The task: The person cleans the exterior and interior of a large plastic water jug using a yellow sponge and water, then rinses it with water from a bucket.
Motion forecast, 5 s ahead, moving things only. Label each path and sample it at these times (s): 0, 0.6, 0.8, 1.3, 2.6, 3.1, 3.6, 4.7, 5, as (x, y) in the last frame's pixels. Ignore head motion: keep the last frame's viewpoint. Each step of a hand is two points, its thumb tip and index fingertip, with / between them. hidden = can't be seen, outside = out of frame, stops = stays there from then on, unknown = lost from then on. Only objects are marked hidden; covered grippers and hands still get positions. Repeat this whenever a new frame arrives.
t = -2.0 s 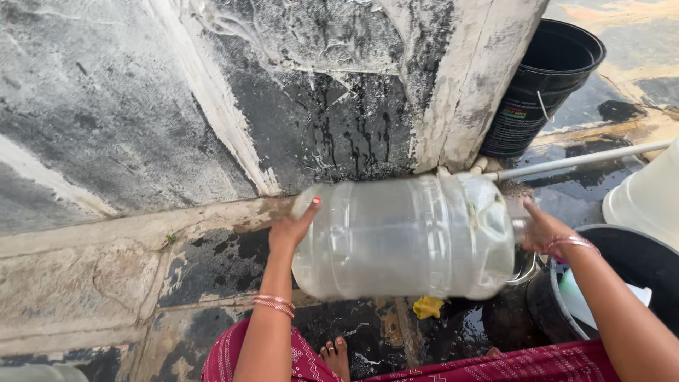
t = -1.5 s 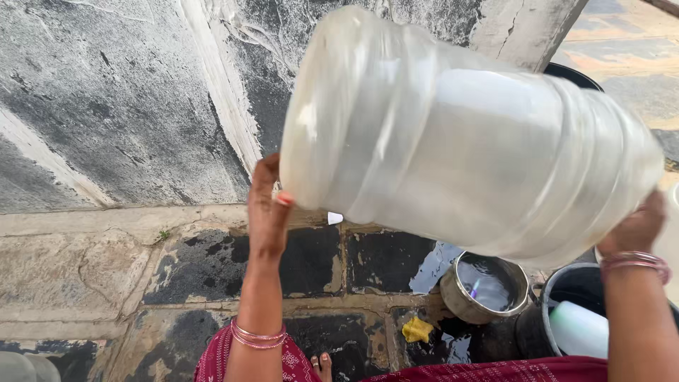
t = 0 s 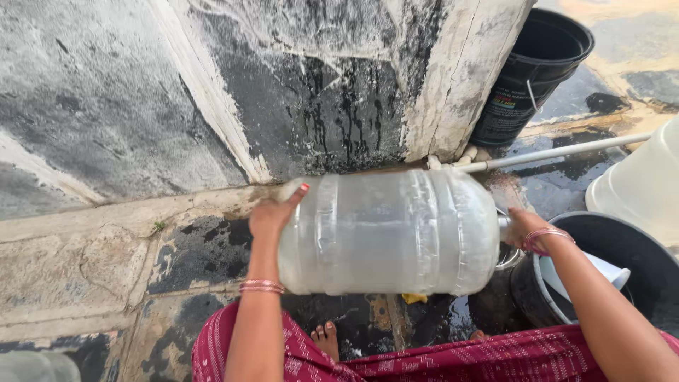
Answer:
large translucent plastic water jug: (388, 232) (402, 185) (403, 238) (423, 129) (458, 148) (509, 104) (526, 75) (485, 92) (470, 80)
left hand: (299, 186)/(272, 205) (296, 180)/(274, 178) (316, 196)/(288, 213) (283, 183)/(254, 149) (508, 151)/(493, 33) (614, 120)/outside (419, 263)/(369, 193) (439, 214)/(417, 191) (441, 205)/(422, 186)
right hand: (509, 201)/(500, 222) (542, 171)/(539, 167) (518, 202)/(513, 210) (591, 147)/(571, 136) (441, 226)/(427, 210) (440, 213)/(428, 197) (451, 197)/(438, 181) (455, 204)/(443, 189) (455, 201)/(443, 189)

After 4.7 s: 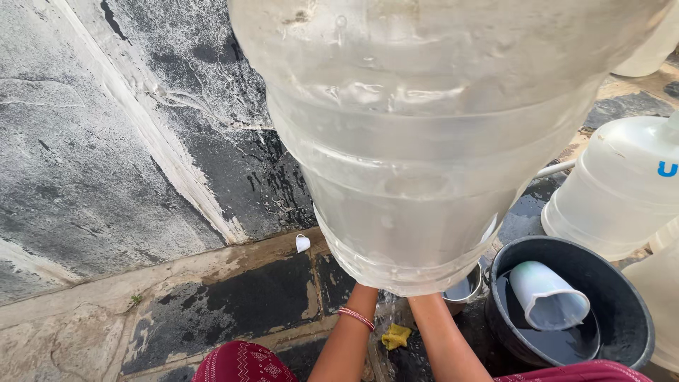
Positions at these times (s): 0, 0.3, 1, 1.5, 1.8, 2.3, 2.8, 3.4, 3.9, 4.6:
large translucent plastic water jug: (424, 127) (410, 118) (391, 85) (414, 34) (448, 9) (429, 21) (446, 41) (459, 85) (423, 119) (414, 114)
left hand: (403, 241)/(382, 221) (404, 233)/(386, 216) (406, 223)/(396, 207) (363, 216)/(386, 206) (373, 239)/(397, 233) (371, 246)/(387, 233) (378, 234)/(393, 225) (376, 240)/(392, 234) (400, 239)/(406, 236) (393, 234)/(414, 229)
right hand: (414, 230)/(403, 218) (415, 228)/(403, 217) (412, 257)/(433, 224) (393, 235)/(394, 207) (404, 207)/(415, 174) (388, 180)/(399, 160) (376, 176)/(386, 159) (409, 188)/(418, 174) (440, 217)/(446, 204) (424, 205)/(425, 188)

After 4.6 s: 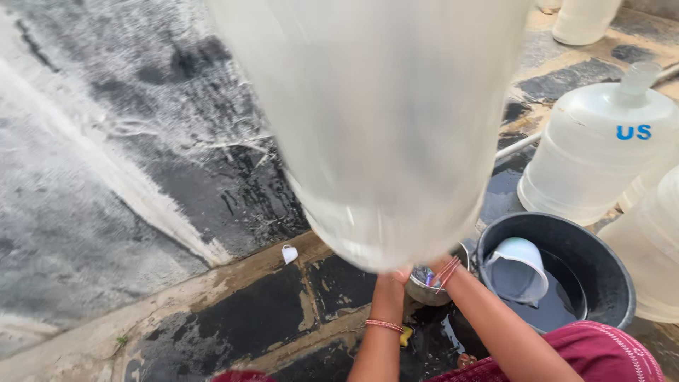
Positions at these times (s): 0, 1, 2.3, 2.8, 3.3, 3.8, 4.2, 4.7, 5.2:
large translucent plastic water jug: (384, 106) (356, 46) (307, 171) (235, 81) (301, 148) (352, 98) (416, 50) (285, 120) (323, 118)
left hand: (381, 228)/(401, 219) (353, 259)/(368, 248) (344, 260)/(359, 249) (339, 261)/(355, 251) (339, 251)/(354, 238) (330, 257)/(345, 243) (263, 234)/(281, 221) (217, 221)/(245, 189) (238, 213)/(256, 193)
right hand: (408, 198)/(407, 180) (307, 219)/(309, 197) (316, 254)/(323, 235) (316, 258)/(322, 229) (327, 254)/(333, 236) (334, 239)/(341, 220) (382, 210)/(387, 194) (377, 228)/(382, 205) (377, 219)/(382, 199)

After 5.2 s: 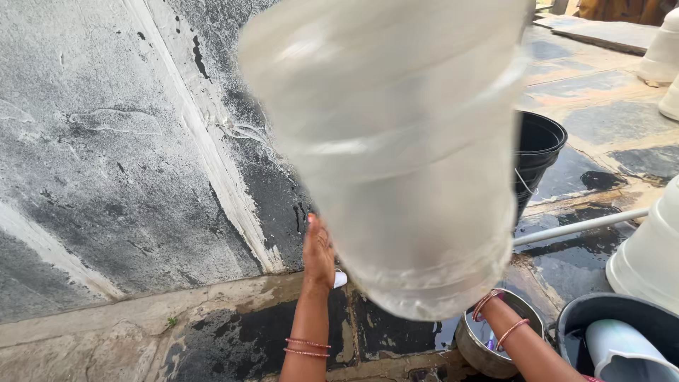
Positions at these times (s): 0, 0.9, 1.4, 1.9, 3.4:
large translucent plastic water jug: (403, 154) (391, 154) (510, 149) (300, 149) (486, 153)
left hand: (314, 222)/(330, 208) (310, 212)/(334, 204) (322, 226)/(351, 198) (298, 221)/(314, 206) (313, 211)/(323, 192)
right hand: (435, 262)/(444, 244) (437, 249)/(445, 231) (445, 251)/(459, 237) (422, 257)/(429, 234) (441, 252)/(454, 229)

